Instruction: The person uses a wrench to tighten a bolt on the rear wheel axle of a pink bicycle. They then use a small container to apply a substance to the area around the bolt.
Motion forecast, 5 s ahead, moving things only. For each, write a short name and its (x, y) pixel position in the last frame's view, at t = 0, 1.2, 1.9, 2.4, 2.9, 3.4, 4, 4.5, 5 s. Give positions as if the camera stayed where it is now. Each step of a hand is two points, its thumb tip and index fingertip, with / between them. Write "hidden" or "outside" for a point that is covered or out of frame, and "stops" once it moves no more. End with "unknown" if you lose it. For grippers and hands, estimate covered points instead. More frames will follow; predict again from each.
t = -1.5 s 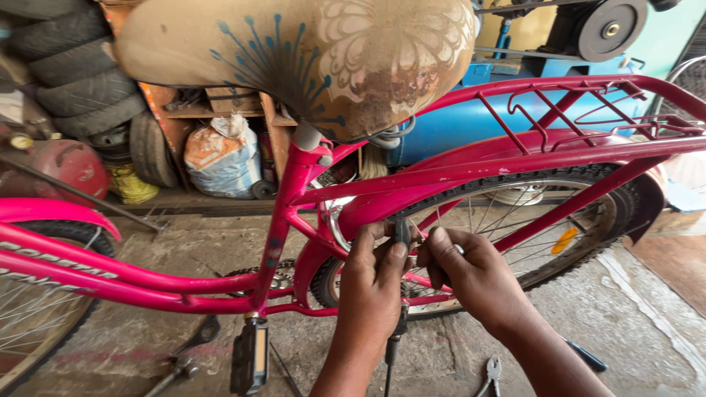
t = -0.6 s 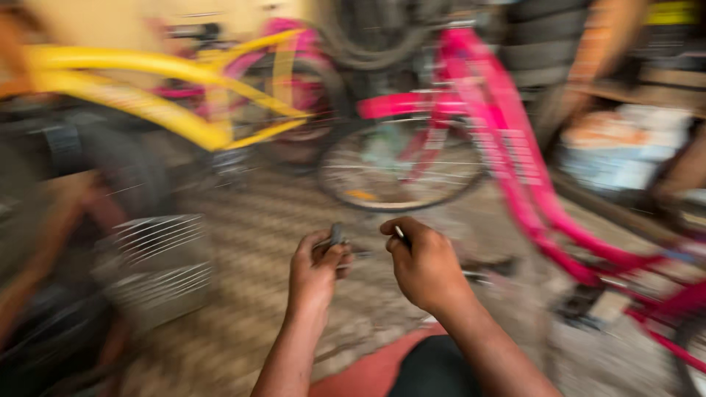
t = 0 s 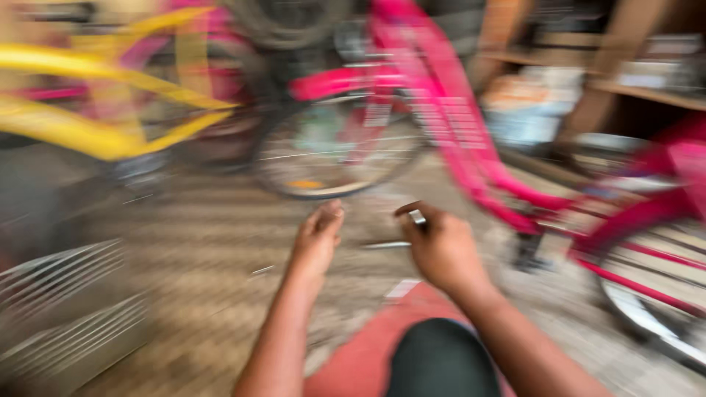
small silver open-ended wrench: (417, 218) hidden outside outside outside outside outside outside outside
left hand: (341, 213)/(339, 203) (691, 323)/(664, 303) outside outside outside outside outside outside outside
right hand: (403, 223)/(401, 221) outside outside outside outside outside outside outside outside

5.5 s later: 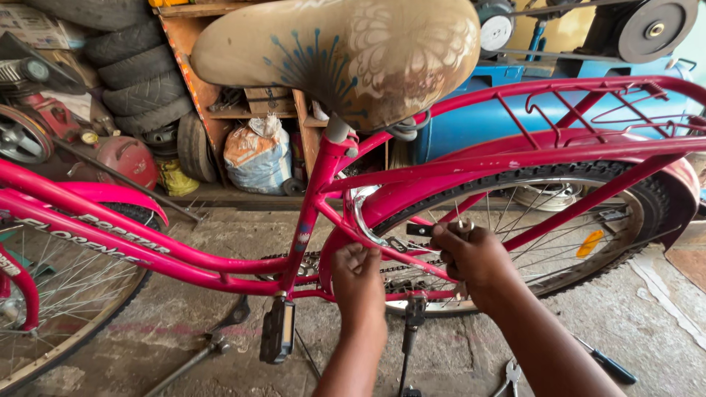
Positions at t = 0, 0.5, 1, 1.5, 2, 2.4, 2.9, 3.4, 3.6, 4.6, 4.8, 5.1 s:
small silver open-ended wrench: (463, 254) (439, 231) (438, 229) (477, 269) (463, 263) (467, 266) (459, 273) (458, 273) (454, 268) (454, 241) (476, 274) (480, 278)
black brake pad with metal stud: (420, 229) (404, 242) (402, 241) (403, 242) (403, 241) (403, 241) stops
left hand: (377, 245)/(371, 245) (369, 237)/(389, 238) (372, 237)/(392, 236) (376, 233)/(395, 232) (376, 234)/(396, 233) (377, 234)/(395, 232) (377, 234)/(397, 234) (379, 233)/(399, 233) stops
right hand: (434, 229)/(434, 245) (416, 238)/(420, 247) (422, 237)/(421, 241) (461, 237)/(451, 237) (455, 240)/(444, 233) (454, 234)/(446, 230) (445, 234)/(436, 238) (439, 242)/(437, 242) (425, 249)/(426, 248) (430, 238)/(432, 237) (479, 239)/(479, 228) (484, 246)/(477, 234)

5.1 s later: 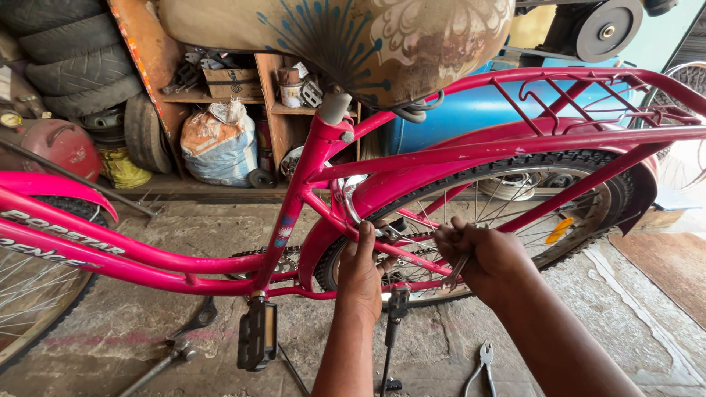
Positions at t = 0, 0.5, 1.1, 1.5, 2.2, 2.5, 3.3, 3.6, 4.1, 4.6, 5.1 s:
small silver open-ended wrench: (458, 268) (457, 283) (443, 262) (443, 265) (430, 259) (430, 260) (419, 271) (421, 260) (417, 246) stops
black brake pad with metal stud: (389, 233) (390, 232) (405, 230) (408, 228) (410, 226) (410, 225) (412, 225) (409, 225) (402, 223) stops
left hand: (363, 224)/(383, 225) (363, 225)/(381, 224) (377, 224)/(392, 219) (381, 222)/(397, 219) (382, 225)/(395, 218) (383, 225)/(395, 218) (383, 223)/(399, 222) (381, 227)/(397, 227) (376, 244)/(387, 242) (370, 231)/(390, 226) (373, 227)/(394, 225)
right hand: (462, 237)/(455, 225) (450, 222)/(436, 218) (412, 250)/(419, 246) (415, 249)/(421, 246) (406, 243)/(416, 244) (406, 241)/(415, 243) (400, 256)/(407, 249) (402, 245)/(410, 247) (398, 235)/(405, 239) stops

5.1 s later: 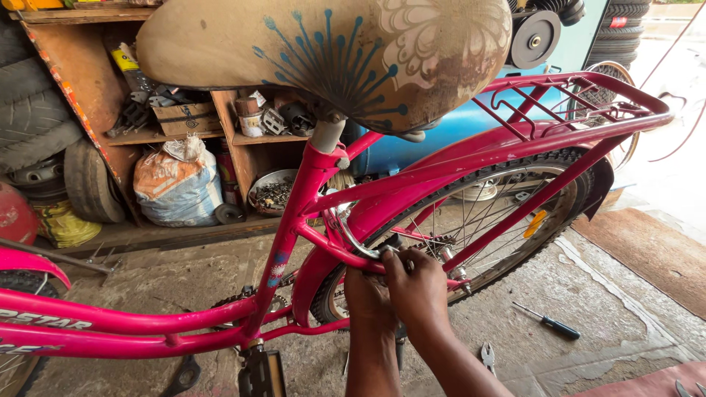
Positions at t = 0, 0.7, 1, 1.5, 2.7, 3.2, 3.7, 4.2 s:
small silver open-ended wrench: (409, 265) (402, 259) (404, 259) (405, 259) hidden (437, 233) (392, 239) (411, 243)
left hand: (359, 247)/(380, 242) (365, 246)/(383, 236) (366, 240)/(388, 234) (366, 240)/(385, 236) (354, 257)/(377, 253) (368, 262)/(392, 251) (370, 256)/(394, 245) (375, 254)/(393, 245)
right hand: (390, 253)/(392, 259) (387, 247)/(387, 253) (388, 250)/(388, 257) (386, 250)/(386, 260) (417, 265)/(409, 258) (433, 216)/(425, 207) (384, 228)/(382, 217) (424, 234)/(426, 229)

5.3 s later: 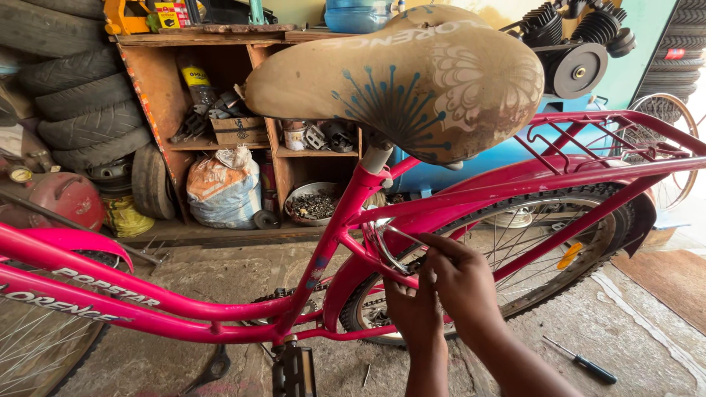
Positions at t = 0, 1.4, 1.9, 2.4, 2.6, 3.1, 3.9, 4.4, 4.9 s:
small silver open-ended wrench: (408, 237) (407, 243) (402, 250) (476, 252) (478, 261) (477, 260) (454, 259) (434, 256) (422, 260)
left hand: (427, 265)/(397, 253) (424, 260)/(413, 257) (410, 269)/(409, 264) (424, 269)/(412, 269) (420, 266)/(403, 267) (429, 268)/(410, 272) (429, 266)/(389, 266) (432, 261)/(401, 256) (429, 259)/(406, 258)
right hand: (433, 252)/(424, 237) (438, 252)/(422, 245) (422, 256)/(405, 259) (493, 273)/(481, 258) (500, 282)/(487, 267) (496, 276)/(482, 268) (473, 264)/(466, 253) (450, 249)/(439, 248) (440, 256)/(428, 250)

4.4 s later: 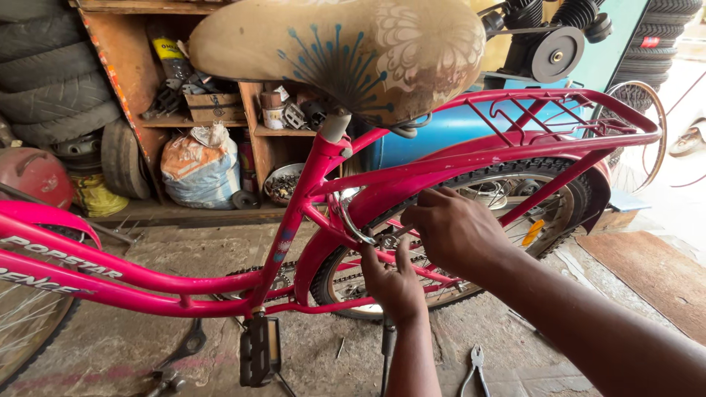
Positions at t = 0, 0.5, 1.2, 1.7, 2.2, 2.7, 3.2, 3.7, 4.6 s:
small silver open-ended wrench: (404, 232) (392, 235) (404, 240) (387, 236) (396, 235) (405, 234) (399, 238) (393, 242) (408, 219)
left hand: (403, 238)/(375, 234) (401, 236)/(379, 235) (400, 243)/(380, 242) (403, 239)/(379, 241) (404, 239)/(387, 242) (400, 239)/(377, 240) (398, 240)/(387, 240) (386, 242)/(387, 246) (395, 235)/(372, 241)
right hand: (418, 224)/(409, 223) (410, 231)/(399, 226) (428, 235)/(415, 228) (402, 233)/(396, 221) (381, 244)/(377, 232) (421, 233)/(418, 226) (381, 242)/(379, 233) (401, 241)/(404, 238) (426, 232)/(418, 234)

